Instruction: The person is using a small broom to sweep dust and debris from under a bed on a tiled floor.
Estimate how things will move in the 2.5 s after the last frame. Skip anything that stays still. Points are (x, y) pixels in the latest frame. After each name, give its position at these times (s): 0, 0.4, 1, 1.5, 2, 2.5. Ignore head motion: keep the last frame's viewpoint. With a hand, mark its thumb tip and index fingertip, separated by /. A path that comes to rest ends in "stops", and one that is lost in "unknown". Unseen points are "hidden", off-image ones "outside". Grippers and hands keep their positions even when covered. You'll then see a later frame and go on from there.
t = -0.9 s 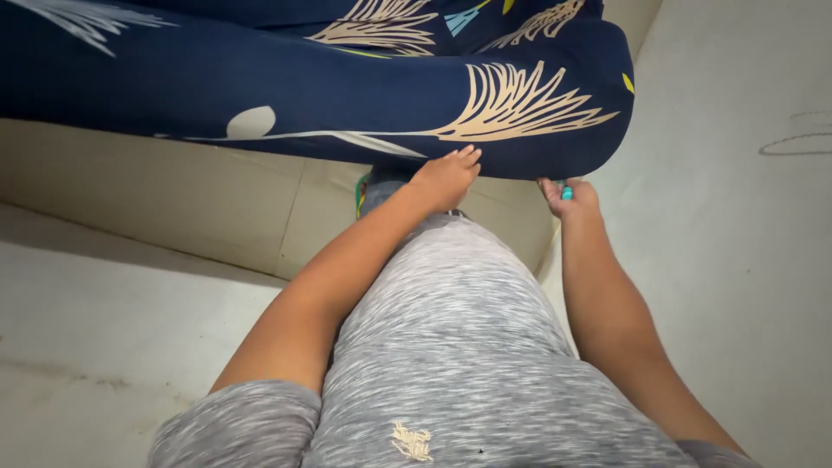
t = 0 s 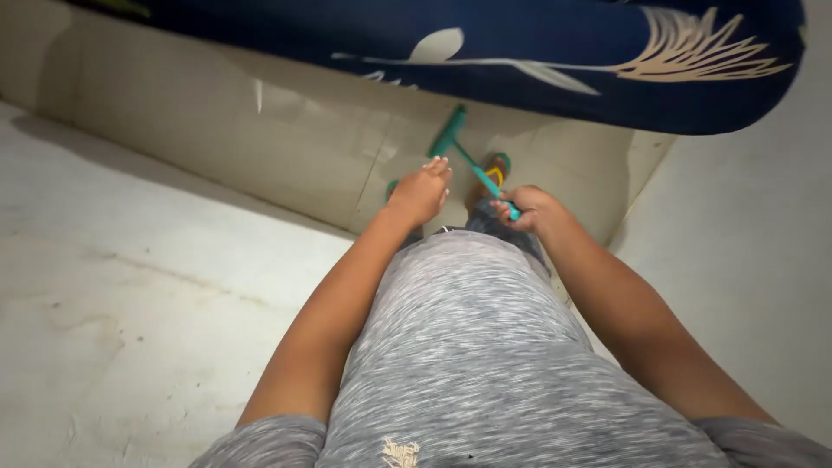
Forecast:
teal long-handled broom: (476, 169) (383, 162) (403, 155) (353, 133) (276, 104) (312, 111)
left hand: (444, 194)/(446, 176) (400, 196)/(401, 177) (408, 192)/(406, 170) (357, 167)/(359, 144) (263, 136)/(273, 114) (289, 154)/(305, 137)
right hand: (500, 196)/(494, 204) (435, 183)/(435, 191) (444, 187)/(446, 191) (392, 171)/(395, 174) (307, 144)/(311, 150) (327, 154)/(325, 157)

